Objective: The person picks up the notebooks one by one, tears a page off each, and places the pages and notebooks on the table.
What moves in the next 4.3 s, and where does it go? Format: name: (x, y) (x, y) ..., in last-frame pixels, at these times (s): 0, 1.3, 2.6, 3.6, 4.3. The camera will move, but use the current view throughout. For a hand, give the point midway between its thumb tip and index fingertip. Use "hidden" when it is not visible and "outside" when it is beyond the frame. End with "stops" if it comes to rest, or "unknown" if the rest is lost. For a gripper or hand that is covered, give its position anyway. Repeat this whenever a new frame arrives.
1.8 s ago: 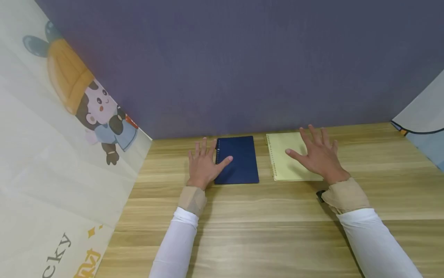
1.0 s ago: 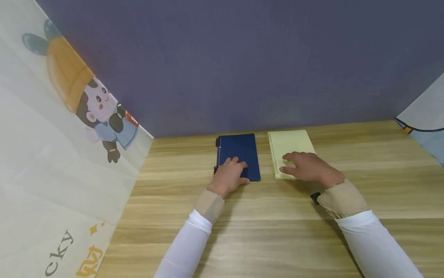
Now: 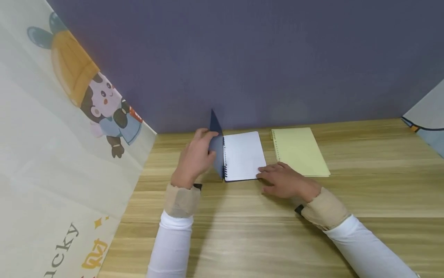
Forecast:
dark blue spiral notebook: (236, 156) (229, 163) (227, 164) hidden hidden
left hand: (217, 142) (234, 159) (238, 164) unknown
right hand: (261, 184) (262, 185) (236, 145) stops

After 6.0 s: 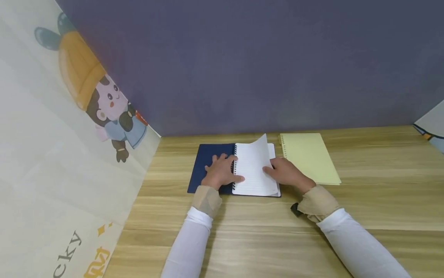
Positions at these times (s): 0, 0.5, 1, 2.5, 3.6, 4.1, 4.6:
left hand: (242, 168) (234, 162) (234, 160) (233, 158) (234, 158) (234, 158) (232, 166)
right hand: (268, 171) (270, 172) (272, 173) (267, 179) (275, 186) (271, 184) (274, 181)

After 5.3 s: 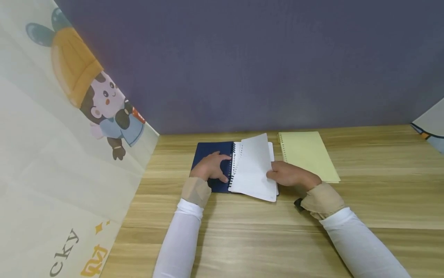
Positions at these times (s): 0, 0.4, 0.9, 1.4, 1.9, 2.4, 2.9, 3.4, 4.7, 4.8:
white lined notebook page: (254, 167) (254, 170) (256, 170) (258, 170) (258, 169) (258, 169) (261, 168) (264, 162) (235, 199) (241, 209)
right hand: (274, 176) (270, 182) (269, 181) (269, 179) (274, 181) (276, 180) (276, 179) (277, 170) (253, 203) (255, 216)

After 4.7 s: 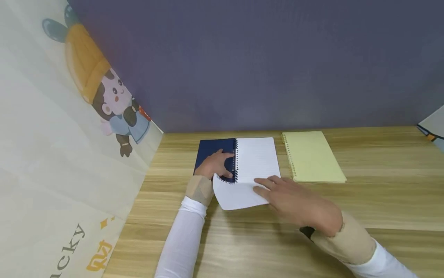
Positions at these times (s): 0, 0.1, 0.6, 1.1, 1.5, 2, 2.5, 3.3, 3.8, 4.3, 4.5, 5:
dark blue spiral notebook: (237, 161) (237, 162) (237, 162) (237, 162) (237, 161) (237, 161) (237, 161) (242, 158) (252, 159) (253, 157) stops
white lined notebook page: (243, 193) (248, 203) (243, 216) (243, 223) stops
right hand: (262, 196) (264, 208) (250, 234) (255, 198) (267, 185) (266, 184) (267, 183) (268, 182) (267, 182) (267, 182) (266, 181) (271, 187)

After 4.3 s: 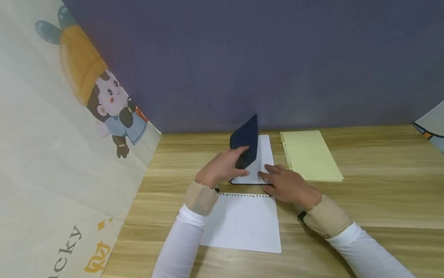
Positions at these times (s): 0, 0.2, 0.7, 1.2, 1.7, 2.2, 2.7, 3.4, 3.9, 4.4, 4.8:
left hand: (251, 160) (252, 164) (252, 172) (246, 177) (248, 177) (283, 177) (301, 180) (301, 182) (300, 178) (300, 175) (299, 162)
right hand: (264, 182) (263, 181) (268, 187) (276, 184) (309, 163) (307, 164) (308, 165) (318, 161) (328, 150) (336, 141) (328, 129)

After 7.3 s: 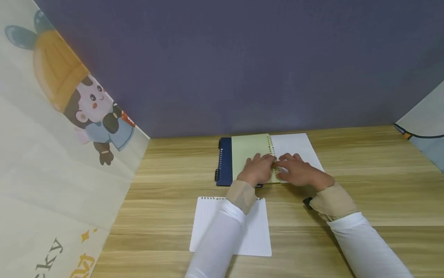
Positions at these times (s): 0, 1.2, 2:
right hand: (277, 170) (287, 147) (287, 144)

